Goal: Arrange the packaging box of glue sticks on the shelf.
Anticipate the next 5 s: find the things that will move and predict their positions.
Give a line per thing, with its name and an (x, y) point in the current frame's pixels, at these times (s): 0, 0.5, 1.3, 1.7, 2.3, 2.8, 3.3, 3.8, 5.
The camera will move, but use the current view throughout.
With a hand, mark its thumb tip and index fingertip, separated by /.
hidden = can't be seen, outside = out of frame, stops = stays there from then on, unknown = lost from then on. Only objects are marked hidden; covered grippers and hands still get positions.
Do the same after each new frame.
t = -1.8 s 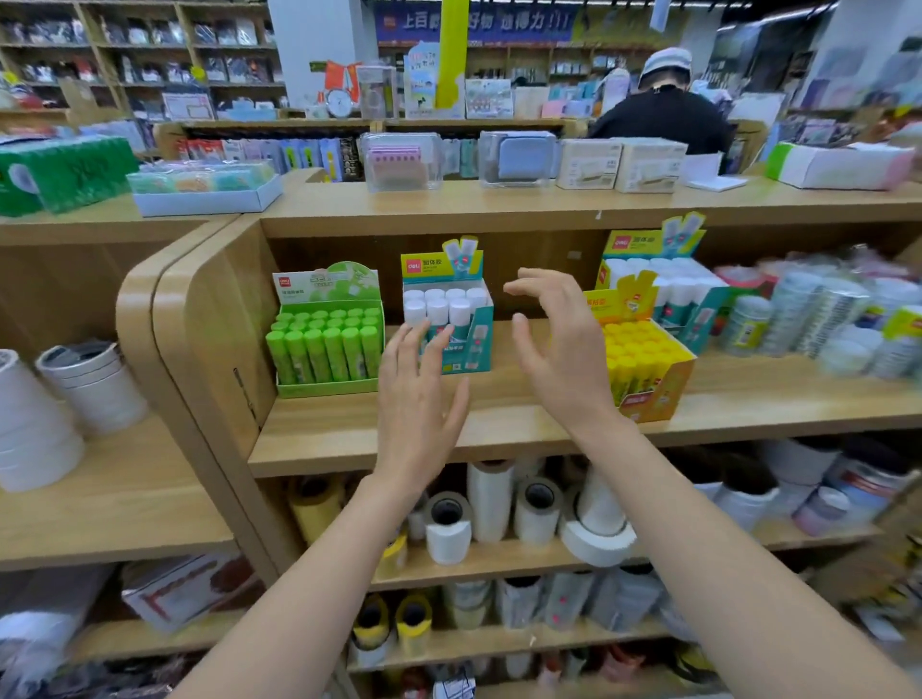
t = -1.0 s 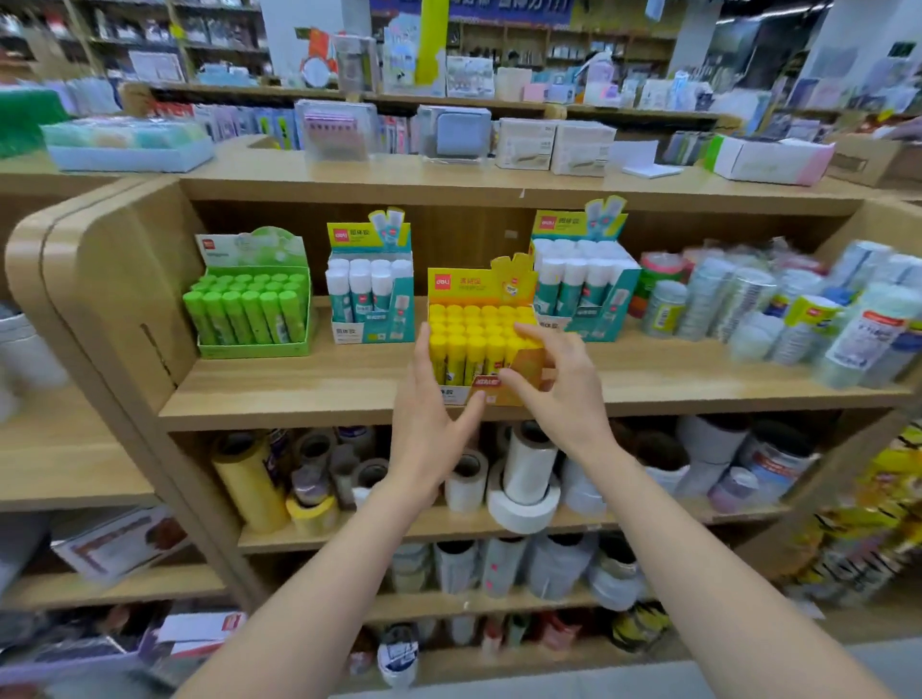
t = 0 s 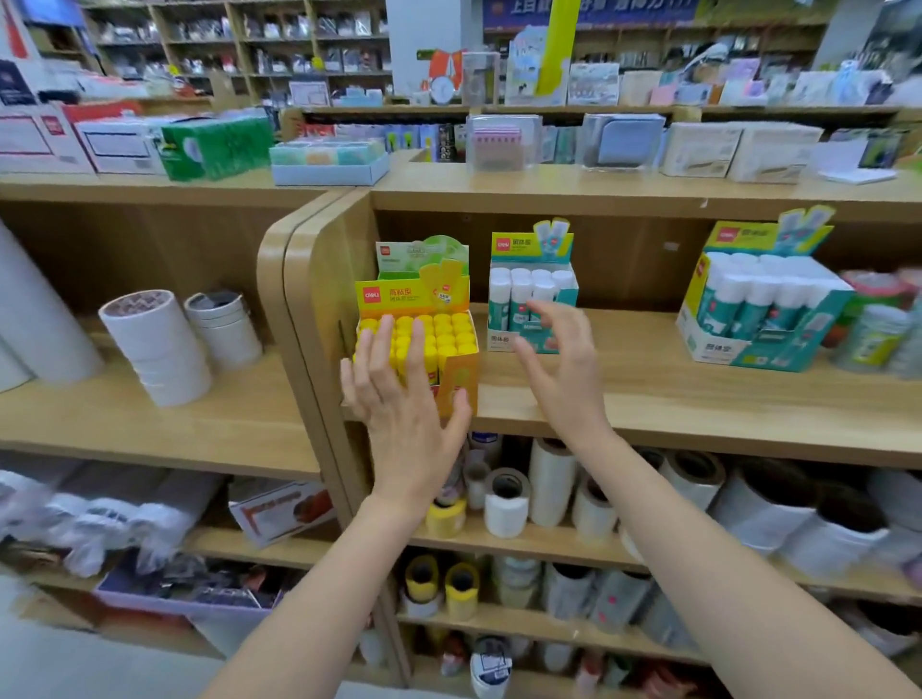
yellow glue stick box: (421, 346) (409, 352) (409, 352) (409, 352) (409, 352) (409, 352) (423, 349) (524, 331) (570, 291)
small teal glue stick box: (532, 295) (540, 291) (640, 299) (655, 296) stops
left hand: (461, 386)/(415, 322) (558, 324)/(513, 266) (652, 345)/(624, 275) (670, 342)/(645, 276) (671, 346)/(650, 276) (481, 321)/(461, 292) (427, 373)/(372, 332) (523, 371)/(502, 308) (547, 318)/(537, 272)
right hand: (520, 340)/(532, 302) (574, 309)/(575, 299) (724, 326)/(753, 270) (737, 331)/(757, 270) (735, 324)/(759, 265) (525, 335)/(528, 286) (452, 378)/(463, 347) (552, 356)/(564, 327) (595, 311)/(613, 270)

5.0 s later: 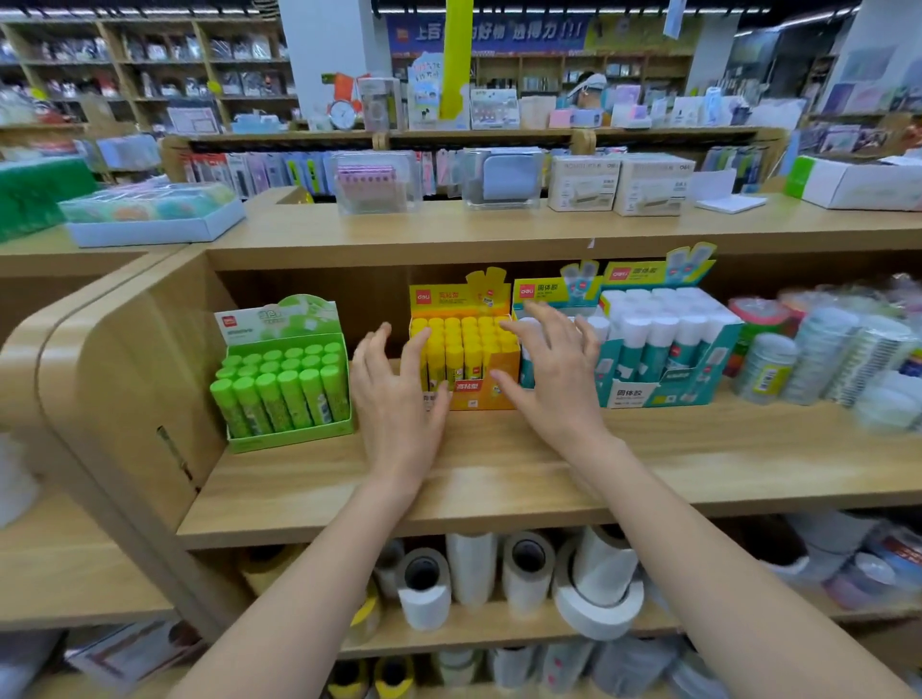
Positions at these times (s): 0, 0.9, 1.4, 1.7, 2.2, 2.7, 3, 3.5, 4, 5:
yellow glue stick box: (462, 349) (442, 349) stops
small teal glue stick box: (562, 334) (562, 334) (562, 334) (562, 334) (562, 334) (562, 334) (554, 341) (543, 345) (502, 346) (484, 362)
large teal glue stick box: (663, 337) (663, 337) (663, 337) (663, 337) (663, 337) (663, 337) (658, 336) (648, 336) (607, 340) (603, 337)
green glue stick box: (284, 382) (335, 360) (351, 354) (350, 352) (322, 360) stops
left hand: (440, 382)/(421, 332) (372, 393)/(343, 347) (387, 391)/(359, 346) (387, 390)/(357, 347) (491, 398)/(477, 332) (593, 372)/(583, 314) (587, 370)/(573, 324) (580, 371)/(569, 326) (544, 372)/(528, 330) (562, 391)/(571, 316)
right hand: (492, 370)/(505, 322) (420, 386)/(418, 328) (417, 397)/(413, 340) (415, 387)/(414, 332) (536, 373)/(545, 318) (653, 332)/(673, 290) (653, 348)/(675, 303) (641, 348)/(661, 305) (600, 352)/(624, 307) (609, 384)/(619, 312)

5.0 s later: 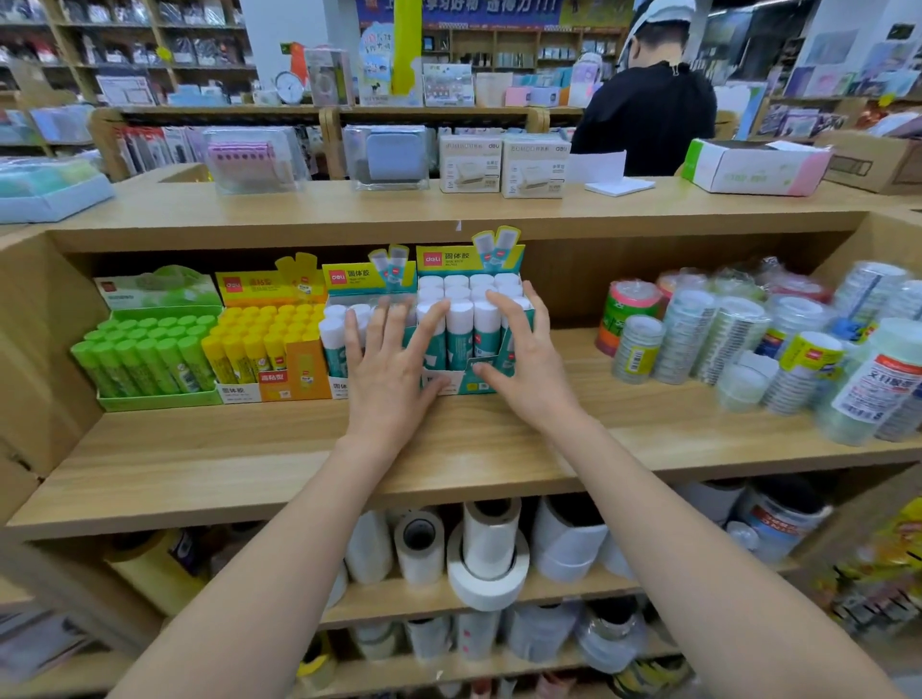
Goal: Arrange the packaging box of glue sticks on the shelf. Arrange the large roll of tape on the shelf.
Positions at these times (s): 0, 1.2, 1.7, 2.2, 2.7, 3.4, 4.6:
left hand: (439, 374)/(437, 299) outside outside outside outside outside outside
right hand: (480, 366)/(487, 295) outside outside outside outside outside outside

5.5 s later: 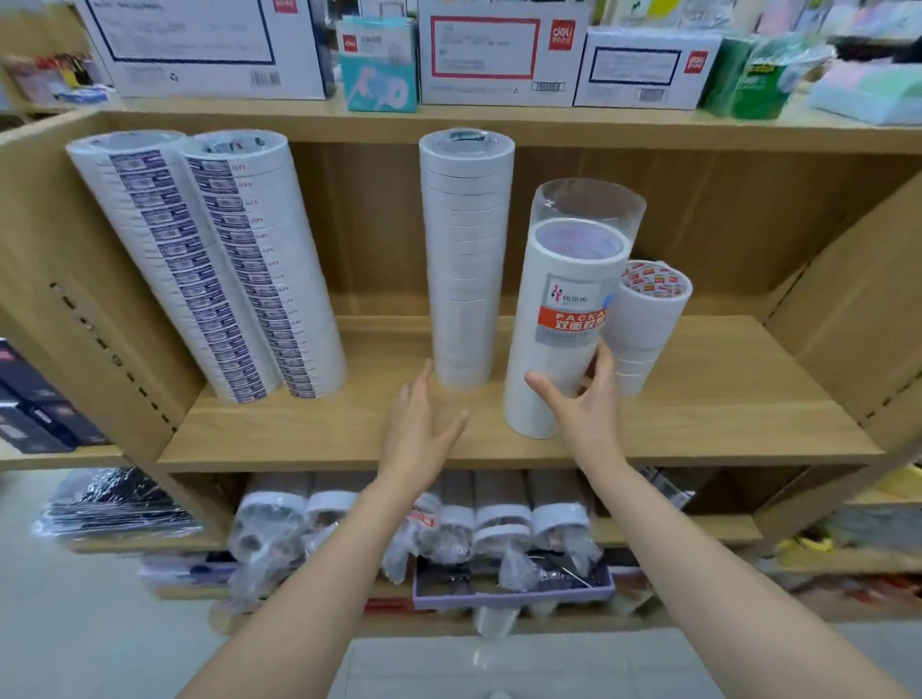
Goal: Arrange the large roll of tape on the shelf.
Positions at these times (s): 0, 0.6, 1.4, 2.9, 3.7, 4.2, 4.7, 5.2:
tall plain white tape stack: (465, 259) (460, 254) (411, 276) (353, 257) stops
tape stack in clear sleeve with red label: (565, 320) (565, 285) (560, 290) (566, 289) (454, 278) (444, 278) stops
short white tape stack with orange-patterned core: (645, 320) (645, 320) (645, 320) (645, 320) (645, 320) (645, 320) (645, 320) (593, 323)
left hand: (468, 406)/(425, 352) (495, 344)/(428, 308) (367, 379)/(329, 337) (447, 402)/(440, 331) (391, 411)/(382, 337) (422, 405)/(409, 348) (544, 424)/(534, 385) (504, 411)/(494, 347)
right hand: (526, 374)/(582, 330) (534, 339)/(586, 304) (402, 398)/(447, 337) (523, 369)/(593, 342) (445, 357)/(483, 326) (454, 368)/(481, 329) (629, 370)/(660, 356) (572, 368)/(616, 338)

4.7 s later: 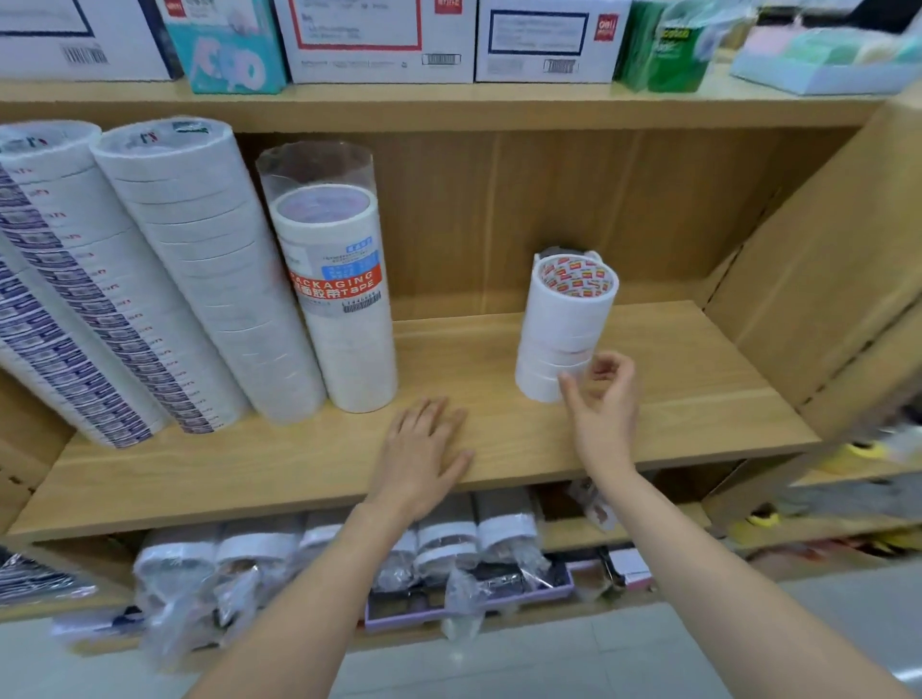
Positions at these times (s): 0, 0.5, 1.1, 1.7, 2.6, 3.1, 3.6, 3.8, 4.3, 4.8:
short white tape stack with orange-patterned core: (565, 326) (520, 326) (443, 327) (433, 327) stops
short white tape stack with green-printed core: (562, 287) (562, 287) (562, 287) (562, 287) (545, 299) (536, 331) (524, 360) (514, 360) (504, 356) (503, 343)
left hand: (473, 443)/(463, 398) (429, 431)/(411, 362) (389, 434)/(370, 357) (416, 430)/(415, 370) (547, 397)/(524, 362) (543, 390)/(508, 351) (557, 368)/(509, 320) (547, 368)/(494, 320) (532, 360)/(479, 322) (513, 378)/(481, 344)
right hand: (560, 376)/(592, 358) (499, 377)/(547, 339) (432, 380)/(473, 333) (444, 385)/(481, 341) (550, 334)/(581, 292) (552, 366)/(573, 321) (546, 389)/(559, 327) (536, 390)/(550, 329) (539, 357)/(534, 330) (542, 343)/(536, 318)

